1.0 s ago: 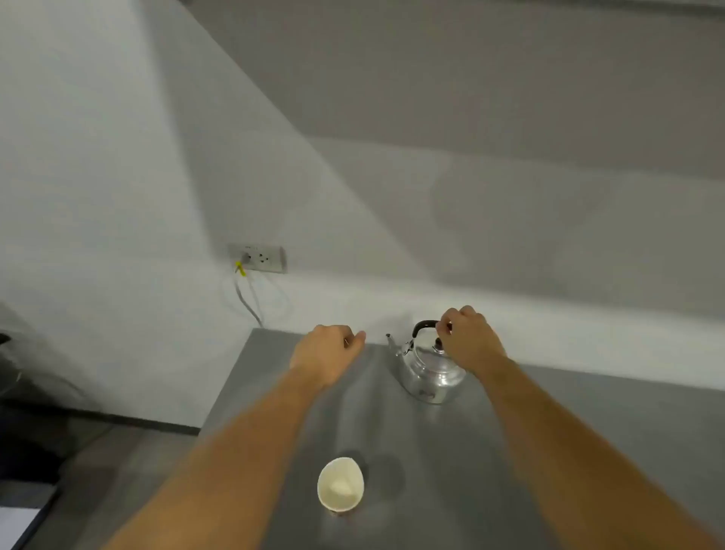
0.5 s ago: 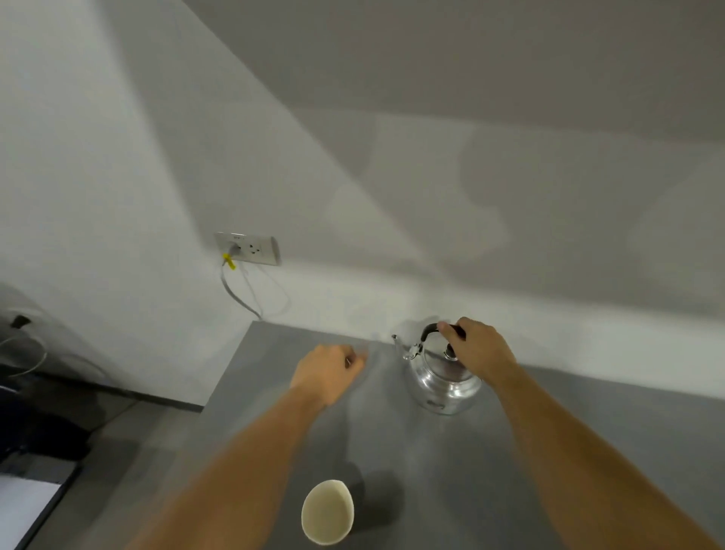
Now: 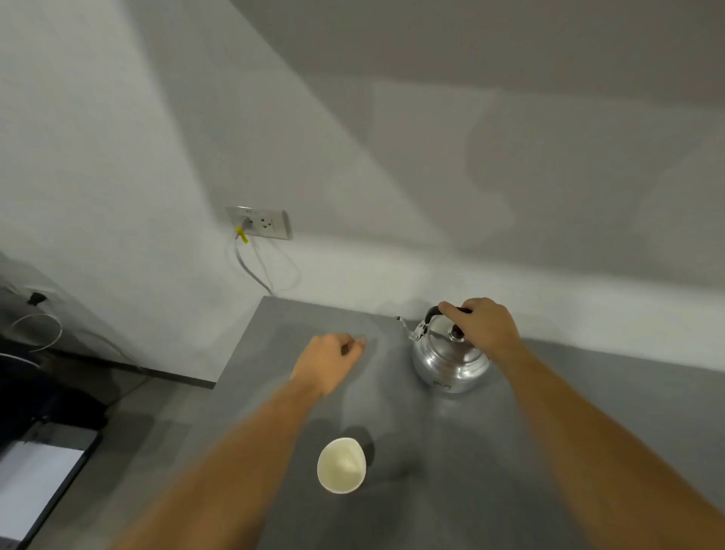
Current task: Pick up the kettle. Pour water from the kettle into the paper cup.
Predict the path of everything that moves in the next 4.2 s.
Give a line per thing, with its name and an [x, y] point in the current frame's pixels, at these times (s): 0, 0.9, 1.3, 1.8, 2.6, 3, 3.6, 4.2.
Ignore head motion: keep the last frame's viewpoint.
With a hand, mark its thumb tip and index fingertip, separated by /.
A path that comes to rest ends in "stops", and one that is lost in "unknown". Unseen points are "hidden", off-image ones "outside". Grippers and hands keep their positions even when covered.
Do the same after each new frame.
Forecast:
silver metal kettle with black handle: [450, 356] [438, 479] [439, 510] [430, 506] [433, 505] [436, 504] stops
left hand: [362, 338]/[351, 361] [308, 485]/[313, 453] [342, 518]/[335, 450] [356, 502]/[344, 448] stops
right hand: [442, 303]/[462, 331] [413, 406]/[445, 430] [378, 440]/[416, 463] [360, 439]/[395, 454] [349, 439]/[385, 452] stops

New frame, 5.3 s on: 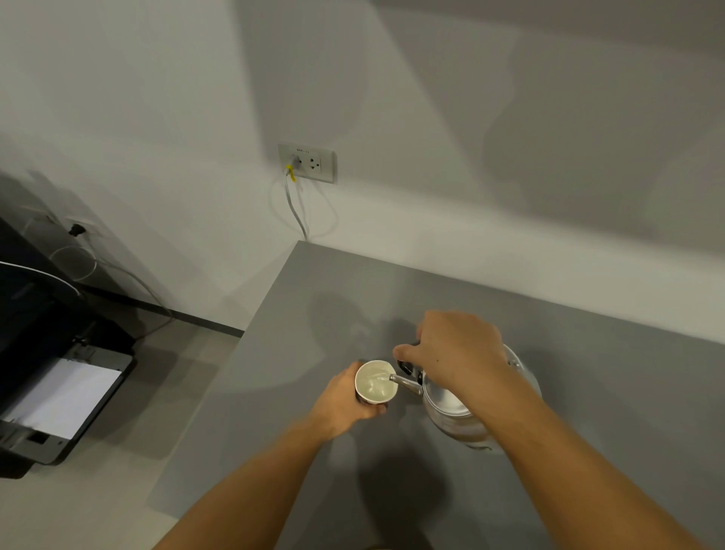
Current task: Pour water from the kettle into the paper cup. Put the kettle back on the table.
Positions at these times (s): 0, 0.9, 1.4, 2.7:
silver metal kettle with black handle: [473, 400] [473, 417] [479, 418] [479, 296]
left hand: [387, 410]/[378, 370] [388, 416]/[381, 377] [387, 412]/[381, 373] [387, 307]/[384, 313]
right hand: [404, 345]/[437, 355] [442, 358]/[475, 385] [459, 362]/[485, 391] [495, 249]/[497, 275]

